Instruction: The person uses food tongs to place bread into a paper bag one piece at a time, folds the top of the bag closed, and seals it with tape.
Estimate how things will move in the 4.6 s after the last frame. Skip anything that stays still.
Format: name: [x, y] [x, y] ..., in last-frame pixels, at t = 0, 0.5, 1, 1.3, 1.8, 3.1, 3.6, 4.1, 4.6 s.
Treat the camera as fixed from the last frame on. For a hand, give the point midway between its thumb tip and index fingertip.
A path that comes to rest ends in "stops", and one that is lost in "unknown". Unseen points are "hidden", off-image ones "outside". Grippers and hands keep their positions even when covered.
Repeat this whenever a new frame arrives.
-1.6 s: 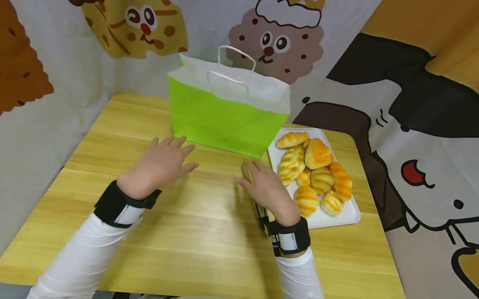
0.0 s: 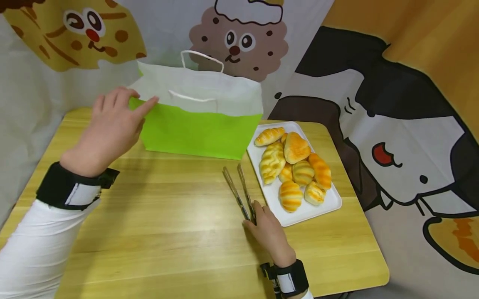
green paper bag with white handles: [198, 114] [198, 116] [200, 119] [204, 128] [205, 132] [182, 112] [184, 116] stops
metal food tongs: [241, 195] [239, 196] [236, 194] [238, 194] [251, 192] [319, 185] [343, 195] [343, 203] [338, 204]
left hand: [149, 108] [153, 120] [162, 141] [168, 153] [162, 149] [150, 135] [148, 142] stops
right hand: [252, 212] [252, 215] [252, 208] [253, 207] [264, 203] [332, 203] [352, 214] [351, 222] [349, 222]

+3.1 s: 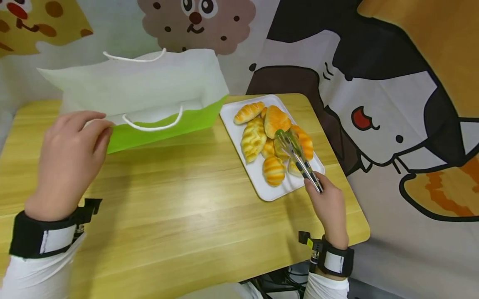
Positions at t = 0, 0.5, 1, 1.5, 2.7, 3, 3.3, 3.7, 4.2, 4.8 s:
green paper bag with white handles: [142, 98] [145, 102] [145, 105] [145, 104] [143, 104] [142, 105] [143, 106] [142, 106] stops
metal food tongs: [299, 160] [323, 167] [324, 174] [320, 176] [323, 175] [326, 172] [326, 171] [333, 161] [336, 147] [305, 136]
orange croissant-shaped bread: [304, 141] [304, 141] [304, 141] [304, 141] [308, 142] [310, 140] [311, 138] [314, 122] [306, 95] [248, 88]
left hand: [108, 127] [108, 135] [108, 137] [108, 136] [106, 138] [106, 139] [107, 140] [107, 141] [109, 142] [110, 144]
right hand: [312, 176] [332, 184] [333, 192] [331, 192] [333, 195] [335, 195] [336, 195] [345, 188] [352, 175] [334, 162]

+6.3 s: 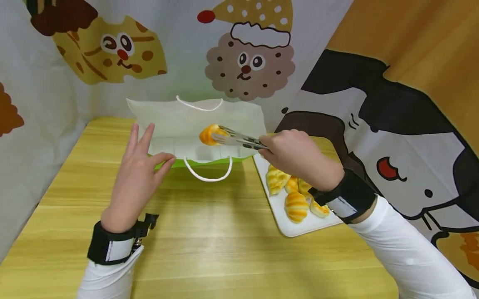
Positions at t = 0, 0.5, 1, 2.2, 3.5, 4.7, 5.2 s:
metal food tongs: [239, 140] [223, 141] [223, 147] [240, 141] [287, 147] [338, 187] [350, 205]
orange croissant-shaped bread: [213, 135] [201, 141] [205, 148] [231, 142] stops
right hand: [267, 153] [248, 148] [247, 152] [265, 149] [311, 163] [349, 209] [361, 226]

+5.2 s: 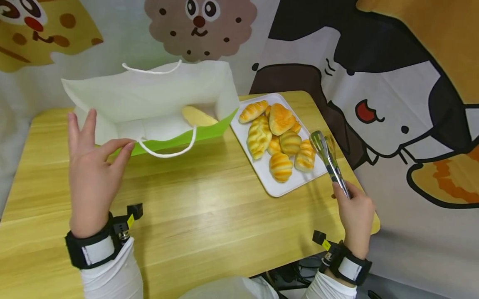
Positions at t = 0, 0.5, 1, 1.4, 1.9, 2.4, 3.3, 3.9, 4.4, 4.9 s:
metal food tongs: [331, 163] [333, 172] [326, 176] [323, 179] [322, 179] [322, 179] [337, 173] [342, 151] [327, 127] [290, 104]
ridged twisted bread roll: [305, 155] [305, 155] [305, 155] [304, 149] [304, 149] [302, 149] [320, 138] [323, 111] [294, 80] [237, 69]
right hand: [342, 182] [343, 191] [336, 195] [334, 197] [332, 196] [332, 196] [344, 193] [347, 177] [338, 154] [315, 135]

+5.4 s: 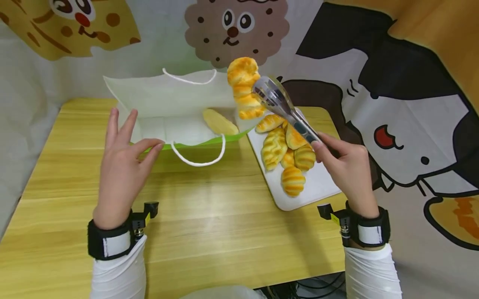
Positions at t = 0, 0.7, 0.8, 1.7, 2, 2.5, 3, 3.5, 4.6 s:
metal food tongs: [287, 111] [270, 120] [264, 118] [227, 117] [218, 116] [207, 118] [210, 113] [221, 112] [266, 115]
ridged twisted bread roll: [246, 88] [227, 105] [223, 107] [201, 122] [196, 125] [194, 129] [206, 130] stops
right hand: [317, 139] [299, 136] [294, 134] [259, 123] [250, 119] [239, 119] [241, 119] [247, 120] [295, 131]

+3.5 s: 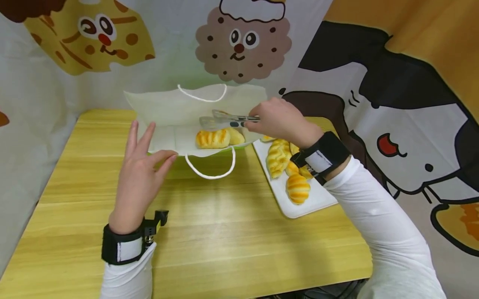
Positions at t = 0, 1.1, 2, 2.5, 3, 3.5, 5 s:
metal food tongs: [228, 120] [271, 122] [325, 128] [339, 145] [343, 158] [336, 182] [334, 213]
right hand: [253, 127] [298, 137] [342, 150] [351, 171] [353, 185] [353, 207] [353, 230]

